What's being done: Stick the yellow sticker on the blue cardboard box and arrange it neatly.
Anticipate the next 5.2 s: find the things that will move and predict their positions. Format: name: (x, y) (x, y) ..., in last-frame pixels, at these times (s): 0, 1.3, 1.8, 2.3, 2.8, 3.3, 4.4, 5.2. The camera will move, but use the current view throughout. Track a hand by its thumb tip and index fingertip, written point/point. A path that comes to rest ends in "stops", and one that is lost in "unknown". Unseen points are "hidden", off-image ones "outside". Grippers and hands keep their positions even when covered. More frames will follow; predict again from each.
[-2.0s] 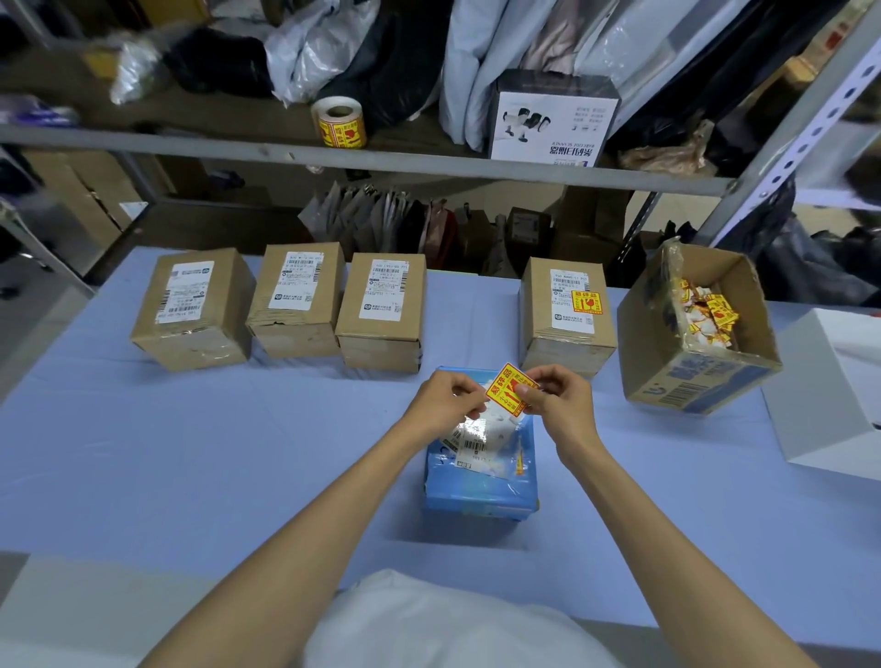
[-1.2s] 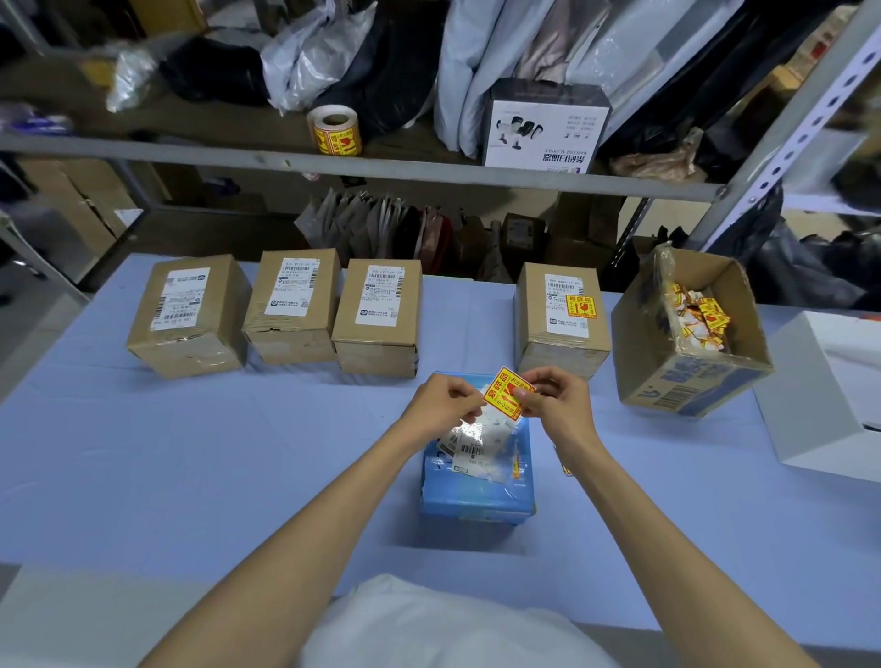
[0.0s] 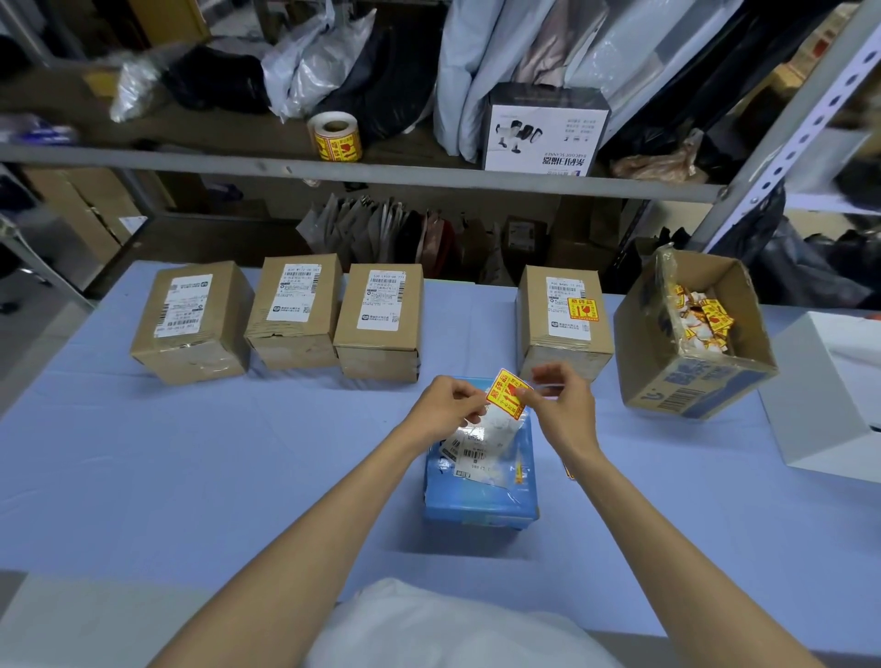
yellow fragile sticker: (508, 394) (489, 408) (491, 407) (491, 407) (493, 405) (491, 404) (496, 393) (518, 374)
left hand: (485, 395)/(488, 405) (487, 391)/(491, 396) (492, 393)/(493, 397) (492, 390)/(493, 397) (492, 387)/(495, 392) (494, 384)/(495, 392) (508, 369)/(494, 379) (452, 364)/(463, 361)
right hand: (519, 386)/(533, 374) (493, 392)/(492, 395) (500, 392)/(495, 398) (501, 390)/(496, 397) (504, 388)/(494, 392) (499, 389)/(494, 392) (508, 374)/(501, 376) (543, 372)/(534, 375)

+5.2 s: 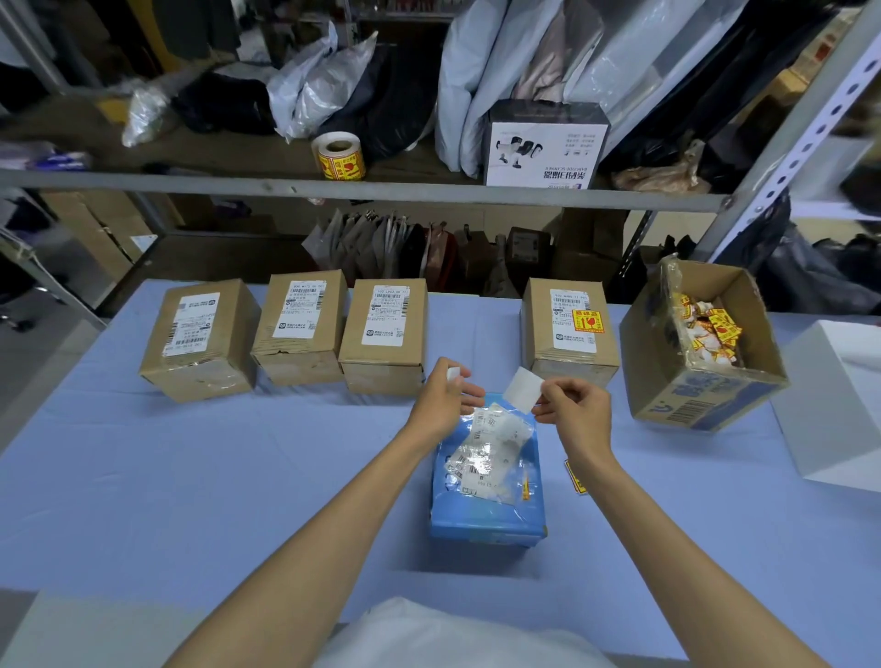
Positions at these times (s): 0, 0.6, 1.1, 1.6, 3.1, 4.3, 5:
yellow fragile sticker: (523, 390) (512, 390) (519, 408) (504, 393) (509, 471) (512, 480) (512, 481)
left hand: (457, 380)/(467, 377) (473, 379)/(483, 384) (513, 397)/(507, 395) (494, 392)/(490, 394) (494, 472)/(486, 475) (494, 488)/(490, 472) (464, 453)/(461, 439)
right hand: (548, 388)/(539, 390) (538, 388)/(528, 390) (526, 392)/(520, 404) (519, 399)/(517, 401) (528, 469)/(526, 467) (531, 469)/(540, 468) (540, 460)/(545, 460)

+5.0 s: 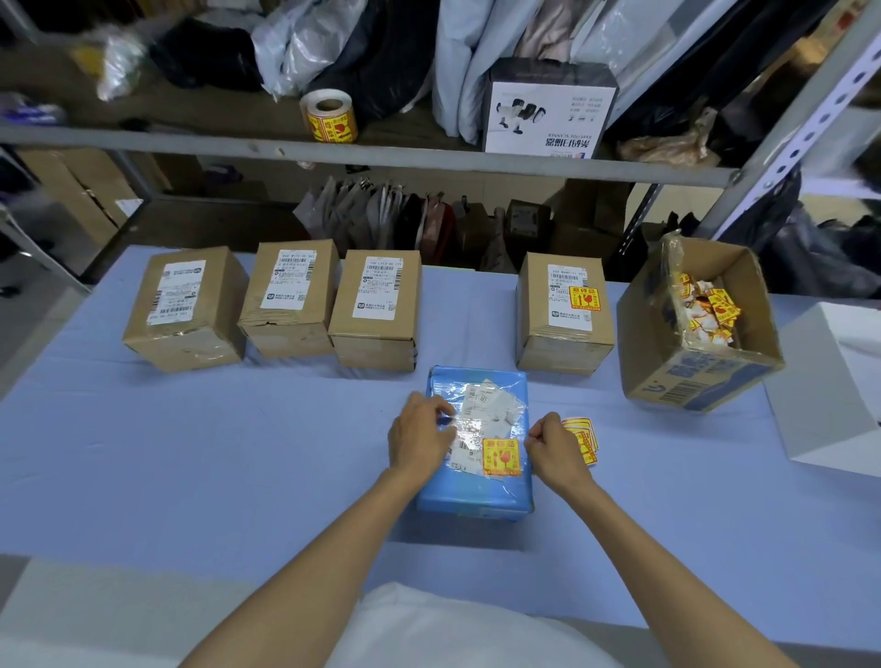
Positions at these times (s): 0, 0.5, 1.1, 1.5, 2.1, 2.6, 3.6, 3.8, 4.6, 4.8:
white sticker backing paper: hidden hidden (503, 363) (523, 343) (525, 328) (541, 321) (716, 314) hidden hidden hidden
left hand: (454, 429)/(452, 415) (429, 417)/(419, 419) (498, 350)/(509, 367) (523, 336)/(521, 335) (519, 328)/(523, 323) (541, 320)/(547, 316) (700, 305)/(711, 303) (708, 288)/(710, 283) (587, 294)/(587, 287) (494, 353)/(497, 342)
right hand: (530, 437)/(535, 437) (508, 440)/(530, 440) (510, 365)/(504, 361) (529, 339)/(520, 335) (531, 323)/(527, 334) (547, 314)/(544, 304) (731, 317)/(731, 317) (768, 313)/(757, 302) (645, 306)/(641, 295) (566, 358)/(562, 350)

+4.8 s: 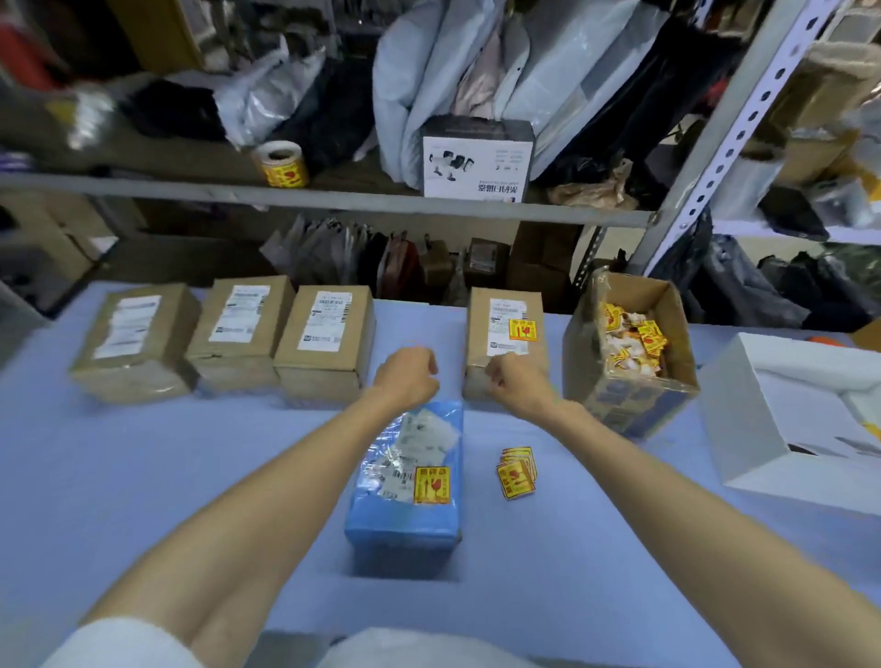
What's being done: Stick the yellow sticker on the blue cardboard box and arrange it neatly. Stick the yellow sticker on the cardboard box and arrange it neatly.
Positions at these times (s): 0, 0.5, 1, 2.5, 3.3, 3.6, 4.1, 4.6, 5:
blue cardboard box: (407, 475) (408, 465) (401, 395) (421, 338) (424, 333) (427, 340) stops
left hand: (427, 381)/(432, 371) (397, 469)/(374, 426) (386, 398)/(377, 379) (400, 353)/(389, 330) (403, 350)/(394, 333) (401, 357)/(392, 340) (431, 381)/(437, 338) (358, 338)/(354, 319) (318, 346)/(297, 317)
right hand: (494, 385)/(493, 378) (436, 469)/(461, 451) (413, 415)/(438, 390) (439, 359)/(460, 333) (451, 351)/(460, 326) (472, 362)/(458, 343) (485, 369)/(491, 323) (381, 355)/(392, 319) (328, 357)/(352, 330)

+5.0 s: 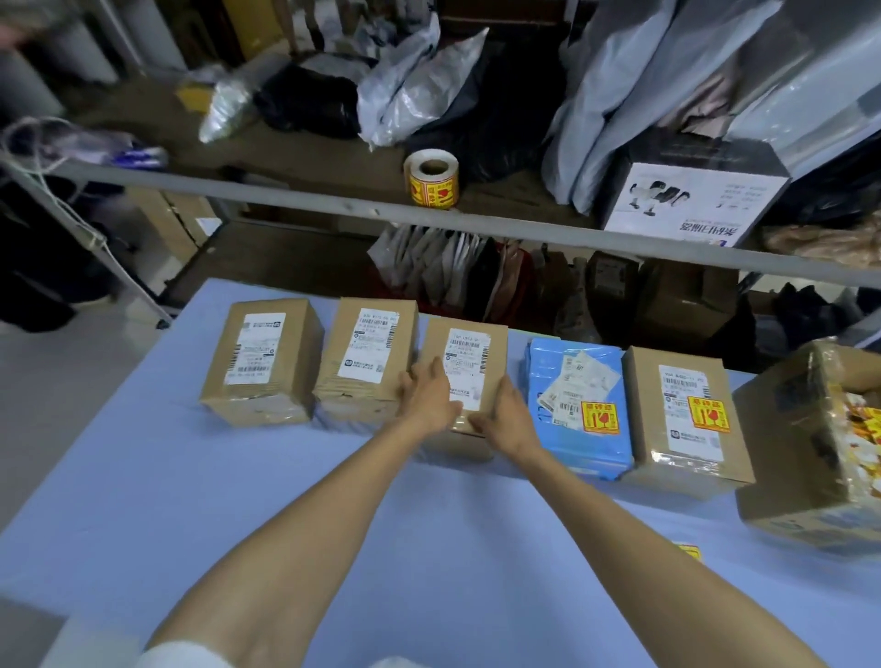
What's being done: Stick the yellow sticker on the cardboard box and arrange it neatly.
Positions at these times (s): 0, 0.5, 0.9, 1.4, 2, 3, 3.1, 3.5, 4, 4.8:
brown cardboard box with white label: (461, 380) (465, 505) (551, 563) (593, 559) (590, 551) (606, 588) stops
yellow fragile sticker: (689, 587) (689, 587) (689, 587) (689, 587) (681, 586) (631, 527) (629, 527) (619, 523) (634, 521) (630, 538)
left hand: (460, 399)/(434, 358) (454, 531)/(412, 477) (538, 596)/(502, 519) (570, 568)/(546, 500) (555, 565)/(530, 502) (625, 525)/(619, 512) (621, 523)/(619, 514) (607, 501)/(604, 501) (623, 537)/(612, 535) (608, 508)/(606, 506)
right hand: (473, 416)/(497, 382) (470, 546)/(512, 485) (571, 607)/(598, 534) (622, 587)/(637, 541) (674, 605)/(696, 587) (632, 540)/(660, 504) (628, 538)/(647, 510) (629, 517)/(637, 519) (635, 515)/(638, 514) (635, 525)/(632, 524)

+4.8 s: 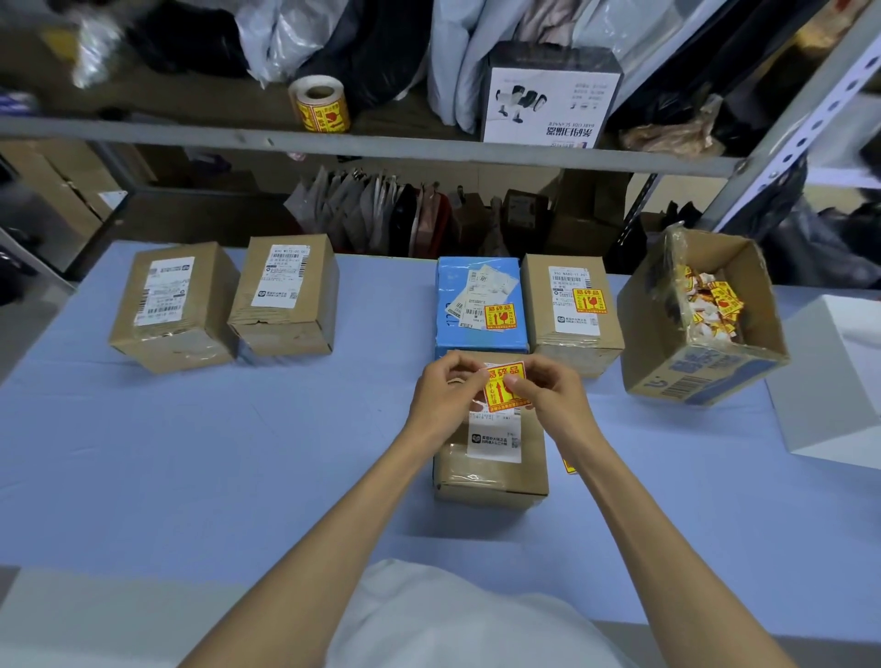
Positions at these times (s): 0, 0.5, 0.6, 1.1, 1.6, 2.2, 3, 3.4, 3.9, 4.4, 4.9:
yellow fragile sticker: (505, 387) (516, 385) (516, 385) (504, 372) (497, 391) (498, 395) (498, 388) (523, 373) (508, 374) (515, 378) (500, 380)
white sticker backing paper: hidden hidden hidden hidden hidden hidden (488, 392) (463, 382) hidden hidden hidden
left hand: (486, 366)/(485, 366) (492, 385)/(491, 386) (493, 384)/(493, 386) (486, 380)/(489, 382) (489, 376)/(498, 382) (492, 379)/(493, 383) (498, 352)/(499, 363) (467, 374)/(458, 357) (468, 364)/(476, 351) (515, 376)/(504, 372) (486, 367)/(487, 372)
right hand: (507, 374)/(502, 371) (519, 366)/(514, 364) (519, 366)/(515, 364) (504, 380)/(502, 378) (504, 380)/(492, 379) (506, 376)/(495, 384) (513, 368)/(503, 376) (552, 364)/(539, 369) (536, 366)/(525, 371) (525, 373)/(513, 378) (518, 376)/(519, 377)

